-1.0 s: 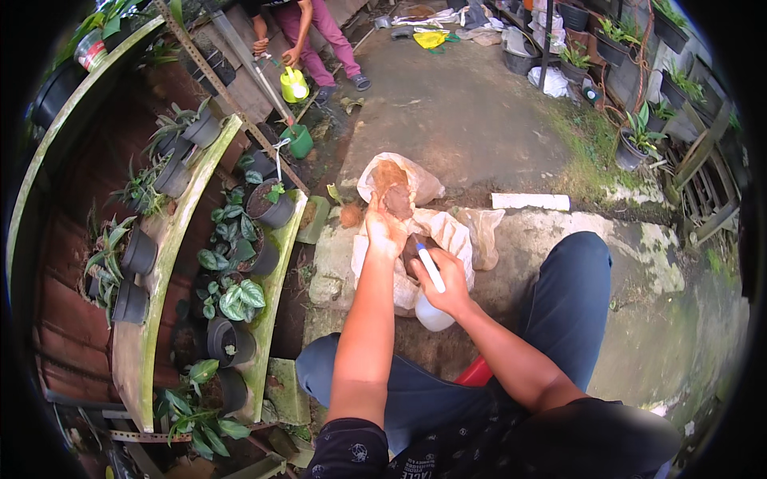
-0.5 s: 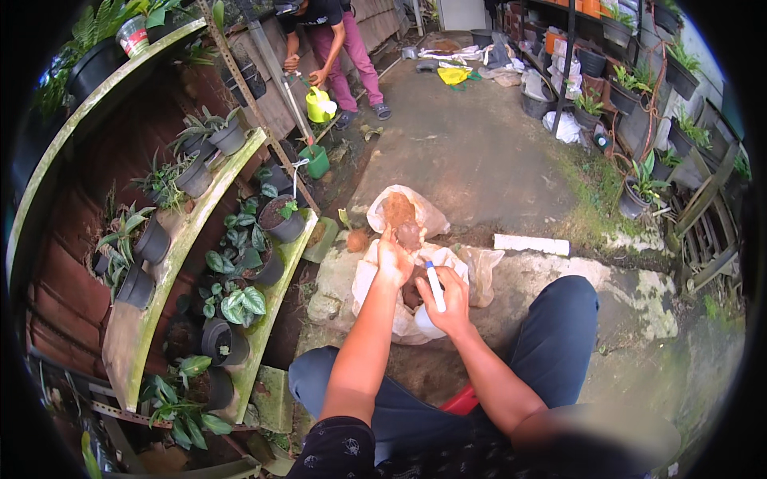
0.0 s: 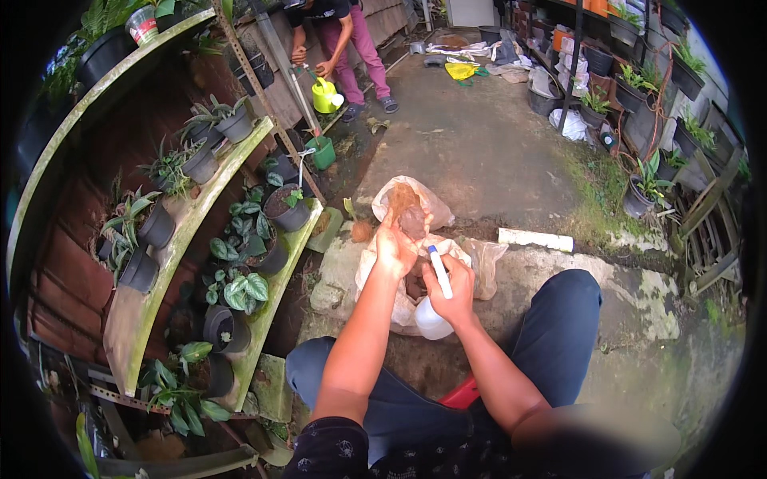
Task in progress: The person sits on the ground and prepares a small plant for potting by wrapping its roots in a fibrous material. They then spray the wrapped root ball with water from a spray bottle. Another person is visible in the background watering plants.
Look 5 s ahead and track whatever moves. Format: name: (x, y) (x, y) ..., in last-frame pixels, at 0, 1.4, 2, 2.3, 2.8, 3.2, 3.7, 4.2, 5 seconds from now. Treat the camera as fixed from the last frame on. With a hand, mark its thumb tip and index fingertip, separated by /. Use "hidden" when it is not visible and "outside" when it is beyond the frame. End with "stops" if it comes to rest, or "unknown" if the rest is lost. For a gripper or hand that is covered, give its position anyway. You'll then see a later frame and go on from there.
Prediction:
white spray bottle with blue nozzle: (435, 309) (446, 300) (451, 307) (453, 298) (365, 320) (360, 317) stops
brown fibrous root ball: (411, 223) (439, 215) (438, 201) (398, 208) (300, 237) (351, 236) (503, 393) hidden hidden
left hand: (390, 207)/(414, 203) (422, 204)/(436, 203) (422, 187)/(439, 183) (382, 196)/(395, 192) (286, 231)/(295, 225) (335, 245)/(354, 235) (501, 409)/(512, 382) unknown
right hand: (427, 268)/(432, 268) (438, 247)/(443, 252) (453, 250)/(457, 257) (438, 252)/(444, 247) (370, 315)/(362, 290) (348, 234)/(346, 223) (490, 380)/(490, 377) unknown

